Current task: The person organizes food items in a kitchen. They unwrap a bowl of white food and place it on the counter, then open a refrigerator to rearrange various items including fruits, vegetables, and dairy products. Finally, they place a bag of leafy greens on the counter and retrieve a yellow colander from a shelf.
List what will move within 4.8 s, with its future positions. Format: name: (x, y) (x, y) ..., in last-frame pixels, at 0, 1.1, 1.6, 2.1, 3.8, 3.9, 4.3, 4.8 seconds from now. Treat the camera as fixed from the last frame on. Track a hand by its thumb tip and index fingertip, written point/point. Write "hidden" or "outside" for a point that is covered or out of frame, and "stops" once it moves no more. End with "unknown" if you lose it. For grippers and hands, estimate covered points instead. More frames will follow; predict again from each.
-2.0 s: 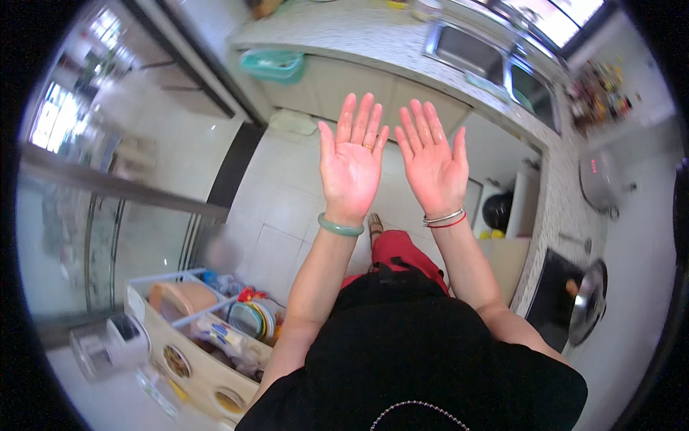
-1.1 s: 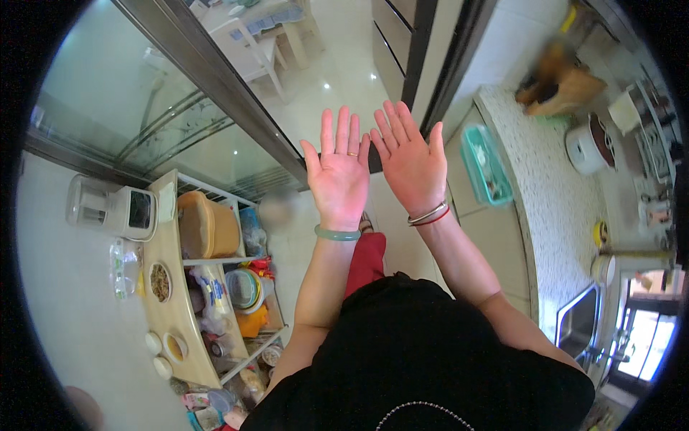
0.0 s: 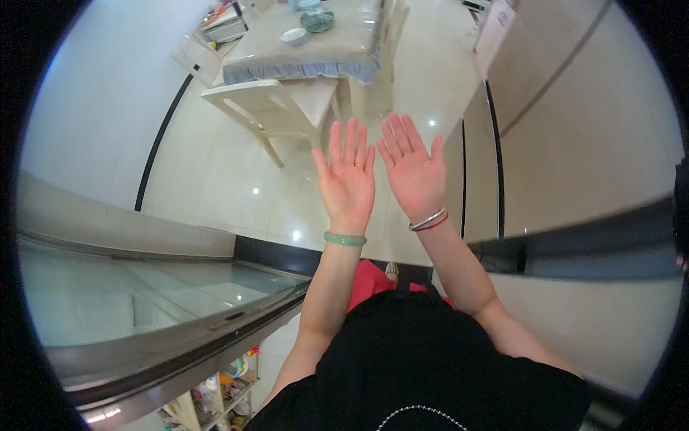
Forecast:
white bowl of rice: (293, 36) (293, 36) (293, 36) (292, 45) (293, 111) (294, 118) (310, 212) (304, 339)
clear plastic wrap: hidden (294, 46) (294, 46) (296, 52) (291, 122) (293, 129) (309, 221) (306, 340)
right hand: (443, 134)/(405, 115) (346, 27)/(329, 33) (328, 35)/(318, 44) (318, 41)/(311, 52) (270, 112)/(271, 131) (270, 119)/(271, 139) (270, 214)/(282, 234) (264, 340)/(284, 349)

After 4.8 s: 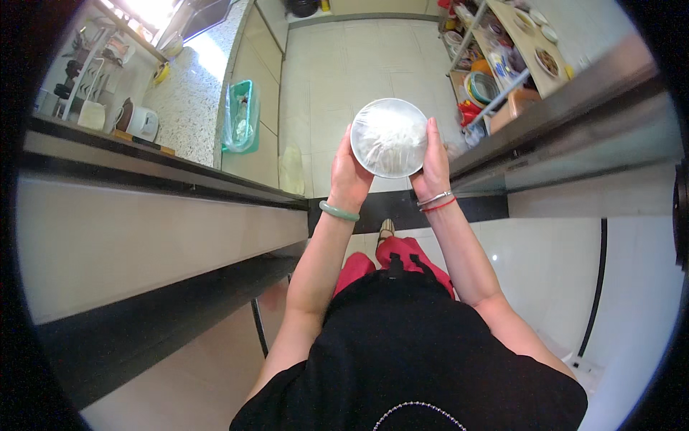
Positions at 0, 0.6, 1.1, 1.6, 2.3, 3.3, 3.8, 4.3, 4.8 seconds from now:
white bowl of rice: (390, 138) (335, 42) (300, 2) outside (220, 23) (217, 34) (216, 33) (215, 33) (210, 30)
clear plastic wrap: (390, 137) (335, 44) (299, 4) outside (221, 26) (219, 38) (218, 37) stops
left hand: (349, 127)/(369, 117) (305, 49)/(316, 49) (273, 13)/(280, 16) (248, 4)/(250, 5) (211, 35)/(212, 37) (207, 47)/(210, 52) (207, 48)/(210, 50) (206, 44)/(208, 47) (207, 38)/(208, 41)
right hand: (436, 119)/(412, 117) (363, 23)/(351, 31) outside outside (231, 17)/(229, 27) (222, 32)/(225, 40) (212, 39)/(217, 43) (213, 40)/(215, 44) (212, 40)/(210, 43)

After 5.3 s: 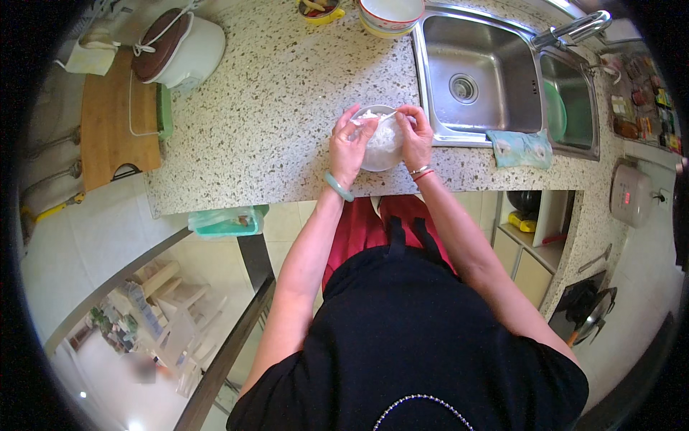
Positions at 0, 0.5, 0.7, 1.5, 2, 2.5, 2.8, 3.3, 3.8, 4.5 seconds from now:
clear plastic wrap: (379, 140) (378, 142) (380, 142) (379, 152) (379, 156) (375, 161) (369, 167) (360, 176) (345, 172) (289, 190)
left hand: (375, 124)/(374, 119) (384, 146)/(385, 138) (383, 155)/(384, 147) (380, 176)/(386, 171) (375, 169)/(384, 163) (380, 165)/(371, 137) (375, 162)/(372, 143) (353, 177)/(347, 167) (346, 168)/(344, 162) (281, 192)/(284, 179)
right hand: (398, 115)/(398, 112) (403, 122)/(403, 115) (409, 135)/(405, 120) (412, 134)/(410, 128) (412, 140)/(413, 137) (389, 176)/(390, 173) (375, 186)/(376, 183) (378, 165)/(377, 161) (354, 172)/(349, 174) (292, 190)/(290, 183)

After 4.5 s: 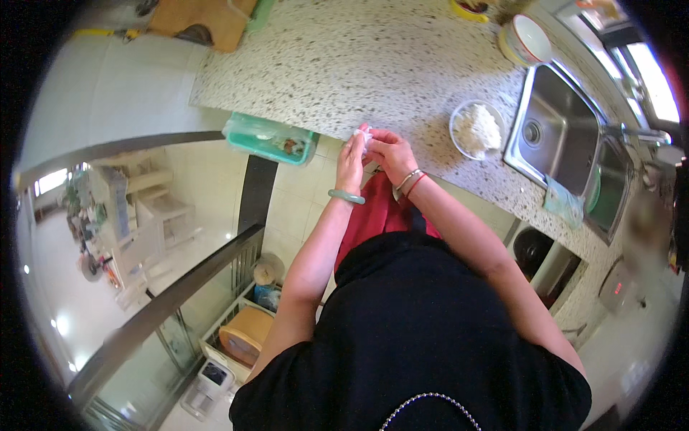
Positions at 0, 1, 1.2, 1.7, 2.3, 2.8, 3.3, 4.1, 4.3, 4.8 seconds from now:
white bowl of rice: (477, 130) (477, 130) (477, 130) (477, 130) (472, 130) (507, 154) (563, 263) (574, 310) (578, 309) (582, 309)
clear plastic wrap: (364, 138) (292, 144) hidden hidden hidden hidden hidden hidden hidden hidden
left hand: (360, 134)/(363, 125) (274, 141)/(286, 142) (276, 135)/(289, 139) (398, 87)/(419, 92) (458, 84)/(463, 97) (502, 109)/(503, 119) (581, 234)/(572, 236) (592, 295)/(582, 298) stops
right hand: (368, 139)/(366, 132) (315, 119)/(299, 137) (338, 116)/(317, 129) (480, 140)/(453, 112) (515, 172)/(494, 145) (537, 197)/(522, 165) (562, 300)/(563, 271) (562, 336)/(565, 318) (565, 333)/(567, 316) (568, 331)/(570, 314)

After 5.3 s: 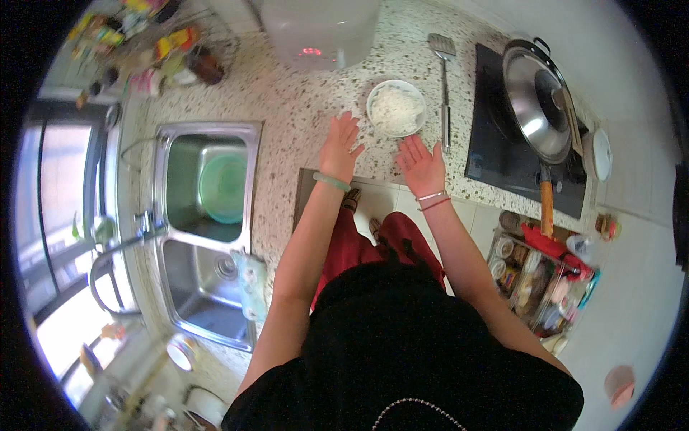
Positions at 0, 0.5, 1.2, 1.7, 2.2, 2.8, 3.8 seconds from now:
left hand: (335, 117)/(349, 114) (274, 281)/(279, 249) outside outside outside outside outside
right hand: (439, 139)/(411, 135) (353, 213)/(310, 221) (312, 427)/(309, 426) outside unknown

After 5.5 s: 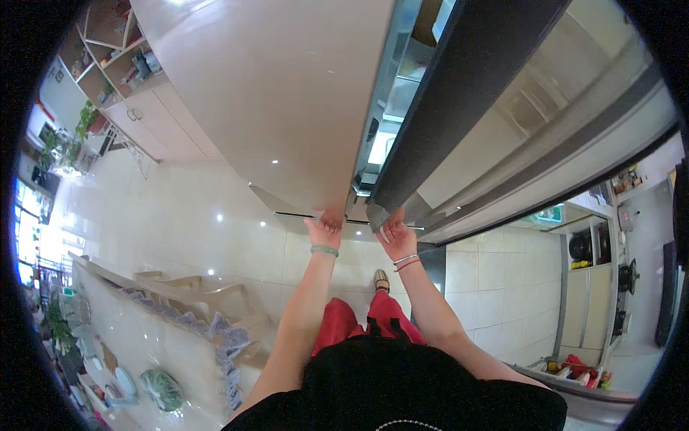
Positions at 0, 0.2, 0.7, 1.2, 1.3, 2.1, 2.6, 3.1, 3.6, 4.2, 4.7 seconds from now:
left refrigerator door: (285, 97) (293, 95) (157, 110) (130, 127) (119, 131) (178, 45) stops
right refrigerator door: (474, 102) (508, 117) (567, 162) (580, 178) (581, 176) (587, 200) stops
clear plastic bag of yellow produce: hidden hidden (381, 22) (381, 22) (381, 22) (381, 22) (373, 22) (388, 26) (411, 45) (411, 41) (410, 30)
left hand: (302, 216)/(328, 209) (286, 238)/(298, 232) (252, 260)/(258, 255) (228, 270)/(233, 263) (231, 274)/(237, 268) (372, 57)/(377, 52) (359, 25)/(362, 23) (363, 15)/(363, 11) (409, 28)/(416, 20) (410, 29)/(418, 24) (409, 60)/(409, 35)
right hand: (396, 226)/(395, 217) (412, 237)/(407, 235) (454, 263)/(443, 253) (490, 273)/(482, 270) (494, 271)/(486, 267) (439, 97)/(413, 87) (390, 13)/(392, 15) (410, 37)/(404, 30) (430, 33)/(428, 27) (425, 63)/(425, 56) (419, 51)/(427, 32)

